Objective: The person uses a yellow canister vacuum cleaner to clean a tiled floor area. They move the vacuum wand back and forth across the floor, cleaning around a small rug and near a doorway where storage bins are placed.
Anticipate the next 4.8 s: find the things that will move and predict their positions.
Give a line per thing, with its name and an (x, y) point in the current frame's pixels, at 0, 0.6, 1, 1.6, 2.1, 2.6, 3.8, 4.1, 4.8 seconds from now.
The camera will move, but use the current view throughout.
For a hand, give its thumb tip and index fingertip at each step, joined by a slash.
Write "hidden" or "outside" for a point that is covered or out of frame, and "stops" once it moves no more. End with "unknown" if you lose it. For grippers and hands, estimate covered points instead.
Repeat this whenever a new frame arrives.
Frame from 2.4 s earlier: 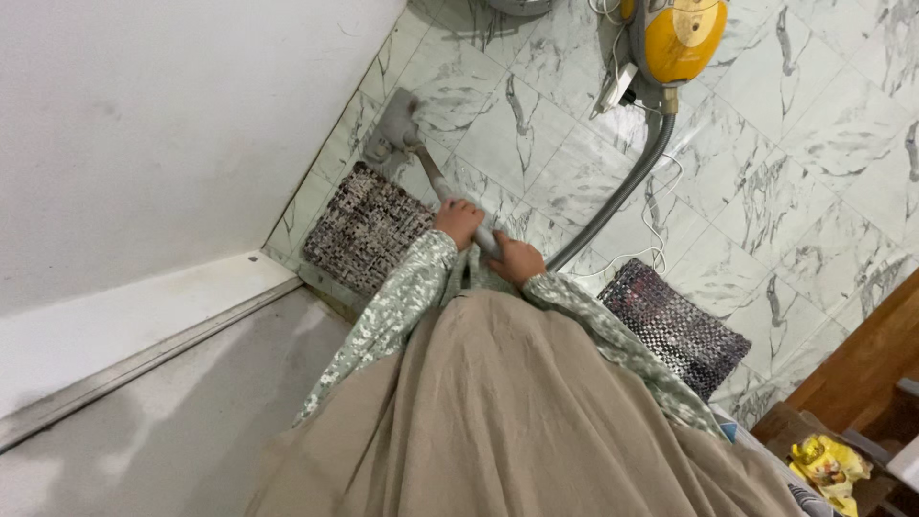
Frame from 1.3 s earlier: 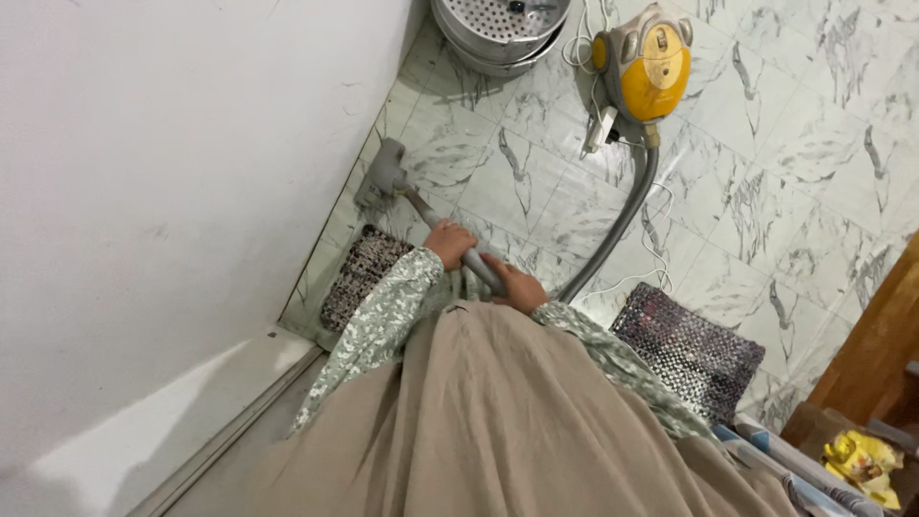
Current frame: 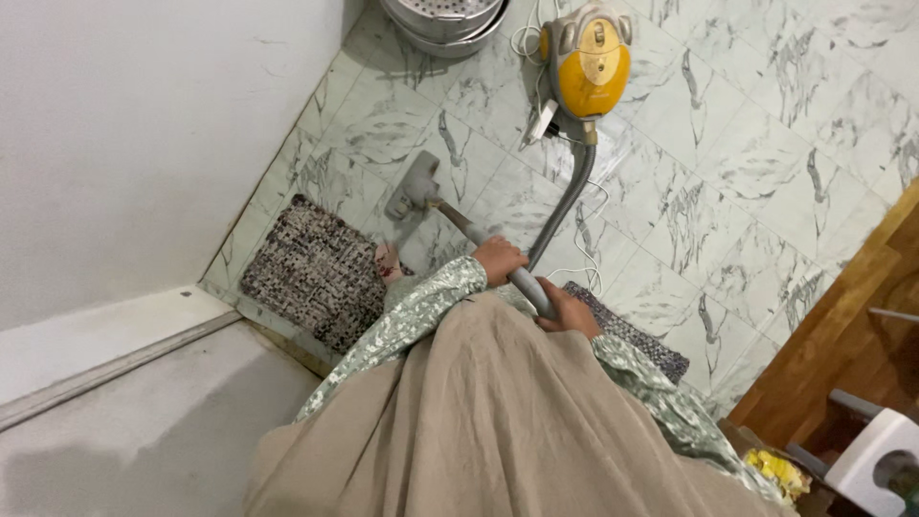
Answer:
gray vacuum wand with floor nozzle: (468, 228) (433, 186) (377, 133) (340, 111) (384, 135) (471, 178) (417, 97) (382, 64) (394, 89)
left hand: (507, 278)/(521, 268) (460, 234)/(480, 225) (412, 179)/(429, 170) (371, 159)/(387, 141) (419, 181)/(428, 169) (503, 215)/(516, 205) (452, 144)/(462, 135) (415, 115)/(427, 103) (423, 135)/(435, 126)
right hand: (539, 322)/(540, 279) (490, 269)/(494, 230) (440, 212)/(438, 172) (399, 185)/(399, 145) (449, 213)/(449, 171) (539, 253)/(539, 212) (479, 171)/(481, 130) (443, 136)/(445, 97) (452, 166)/(455, 128)

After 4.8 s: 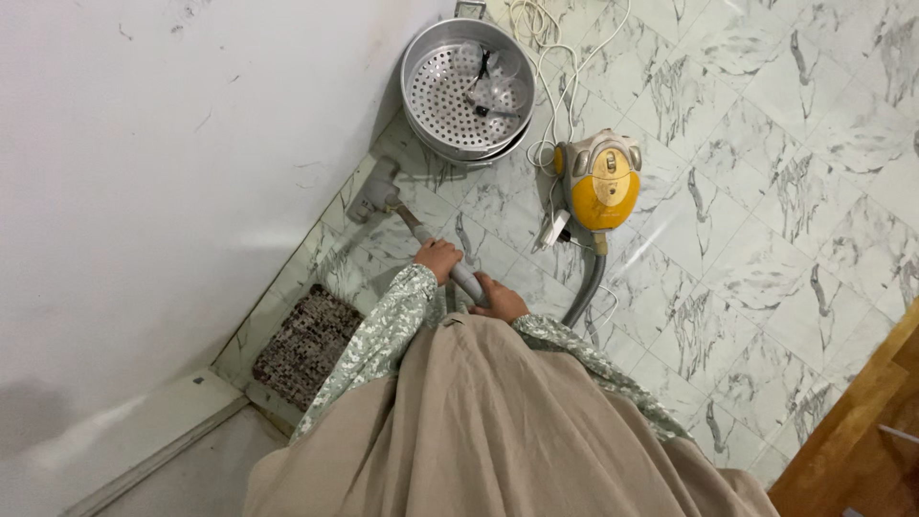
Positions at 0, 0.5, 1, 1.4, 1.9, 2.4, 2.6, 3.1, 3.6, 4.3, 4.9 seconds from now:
gray vacuum wand with floor nozzle: (421, 233) (474, 292) (543, 352) (539, 353) (485, 292) (425, 225) (411, 209) (418, 219) (488, 278) (534, 346) (453, 320)
left hand: (445, 270)/(456, 262) (496, 324)/(508, 314) (572, 391)/(582, 382) (564, 399)/(582, 393) (512, 337)/(527, 330) (468, 270)/(475, 260) (454, 252)/(458, 242) (455, 263)/(459, 253) (524, 318)/(531, 309) (581, 390)/(589, 376) (503, 358)/(507, 344)
right hand: (471, 311)/(476, 274) (526, 373)/(531, 336) (605, 446)/(611, 409) (593, 445)/(604, 421) (540, 377)/(551, 355) (474, 294)/(487, 272) (459, 273)/(472, 253) (464, 283)/(476, 265) (539, 345)/(549, 324) (605, 421)/(608, 391) (520, 382)/(526, 357)

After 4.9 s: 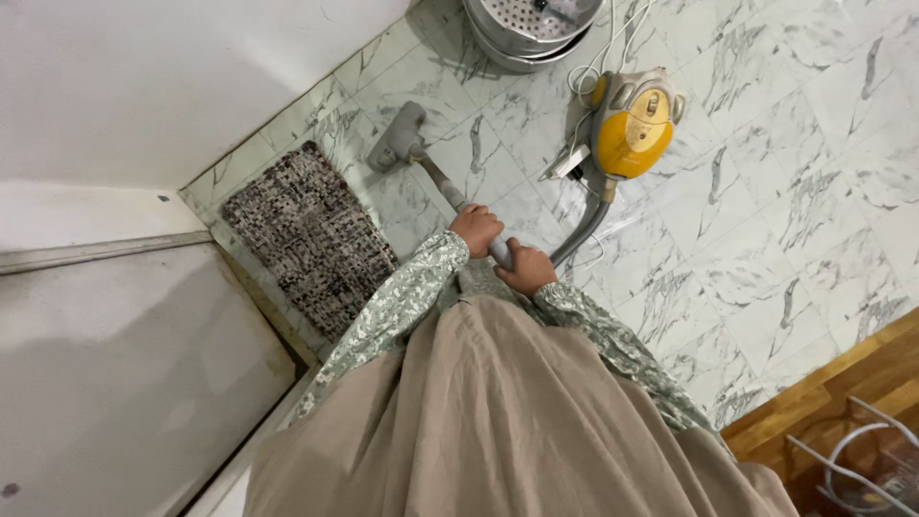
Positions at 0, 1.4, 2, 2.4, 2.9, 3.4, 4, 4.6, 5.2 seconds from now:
gray vacuum wand with floor nozzle: (448, 191) (556, 293) (505, 277) (520, 300) (526, 318) (469, 287) (512, 348) (468, 367) (451, 357)
left hand: (486, 246)/(494, 234) (602, 345)/(605, 328) (549, 319)/(553, 307) (574, 347)/(580, 333) (581, 374)/(587, 361) (508, 328)/(515, 317) (558, 390)/(561, 375) (528, 390)/(524, 377) (514, 362)/(508, 347)
right hand: (496, 269)/(509, 248) (632, 361)/(632, 339) (574, 344)/(579, 317) (601, 372)/(603, 342) (609, 393)/(612, 376) (534, 357)/(541, 332) (616, 427)/(610, 399) (583, 409)/(571, 383) (570, 376)/(548, 354)

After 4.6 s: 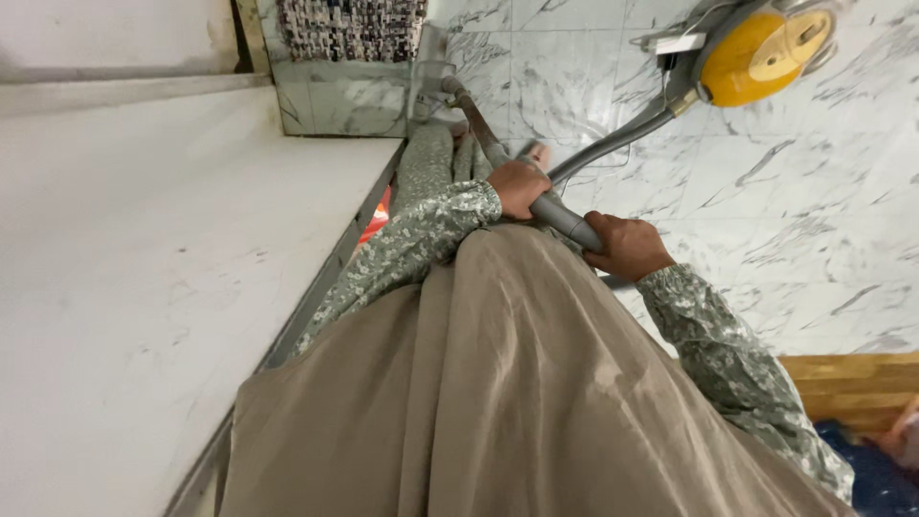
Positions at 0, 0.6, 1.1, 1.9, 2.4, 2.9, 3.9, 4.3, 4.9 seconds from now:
gray vacuum wand with floor nozzle: (492, 149) (487, 123) (363, 106) (456, 127) (360, 121) (359, 123) (351, 98) (349, 98) (399, 106)
left hand: (535, 213)/(540, 198) (542, 176)/(546, 157) (425, 152)/(426, 133) (522, 172)/(519, 157) (410, 162)/(411, 153) (419, 162)/(422, 140) (424, 128)/(421, 123) (426, 129)/(421, 121) (491, 126)/(491, 108)
right hand: (587, 255)/(591, 226) (611, 212)/(604, 178) (477, 165)/(468, 136) (579, 194)/(570, 161) (471, 175)/(462, 146) (473, 174)/(466, 148) (463, 130)/(454, 101) (468, 127)/(458, 94) (528, 123)/(519, 99)

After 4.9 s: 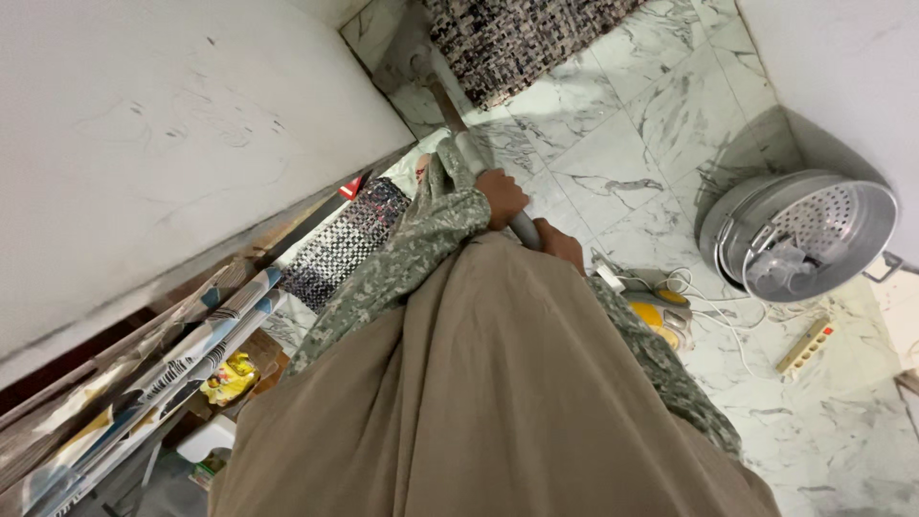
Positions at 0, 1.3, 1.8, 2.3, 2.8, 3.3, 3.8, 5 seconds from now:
gray vacuum wand with floor nozzle: (462, 139) (593, 244) (630, 205) (712, 124) (734, 118) (650, 213) (551, 305) (674, 261)
left hand: (500, 217)/(510, 207) (580, 322)/(588, 319) (597, 272)/(602, 276) (659, 179)/(659, 183) (675, 165)/(677, 169) (599, 250)/(600, 254) (497, 329)/(501, 338) (616, 276)/(615, 284)
right hand: (524, 244)/(533, 225) (579, 362)/(596, 353) (578, 303)/(592, 308) (641, 196)/(652, 208) (654, 186)/(663, 199) (570, 272)/(583, 282) (471, 357)/(482, 361) (598, 299)/(605, 310)

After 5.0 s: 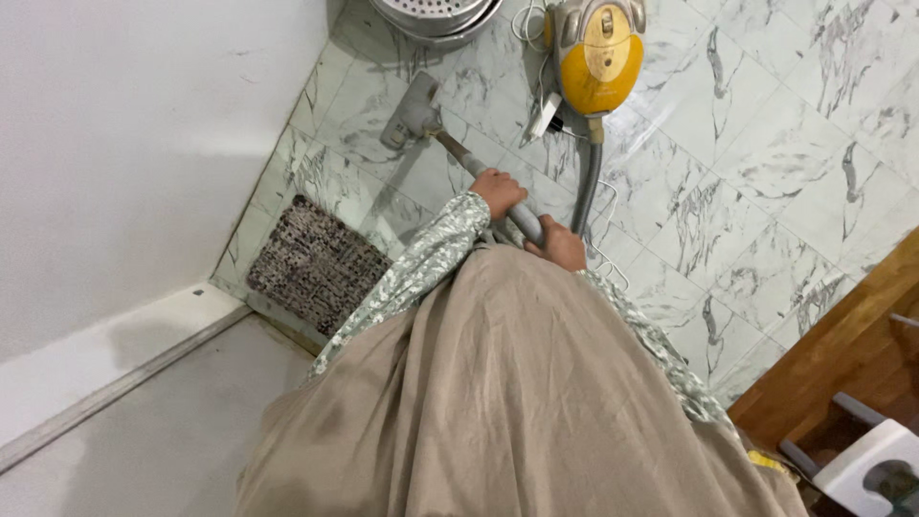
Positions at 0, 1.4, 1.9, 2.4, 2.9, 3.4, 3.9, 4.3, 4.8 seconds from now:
gray vacuum wand with floor nozzle: (470, 162) (541, 151) (441, 100) (401, 85) (451, 122) (534, 159) (489, 116) (425, 78) (385, 60)
left hand: (507, 202)/(517, 196) (581, 196)/(588, 192) (485, 149)/(492, 141) (440, 137)/(449, 129) (498, 173)/(507, 167) (583, 210)/(586, 207) (530, 168)/(536, 163) (467, 133)/(475, 130) (429, 122)/(438, 109)
right hand: (525, 242)/(539, 221) (612, 233)/(622, 213) (506, 180)/(519, 159) (462, 162)/(479, 144) (524, 205)/(536, 174) (617, 238)/(621, 221) (559, 202)/(571, 179) (494, 169)/(508, 141) (458, 146)/(467, 122)

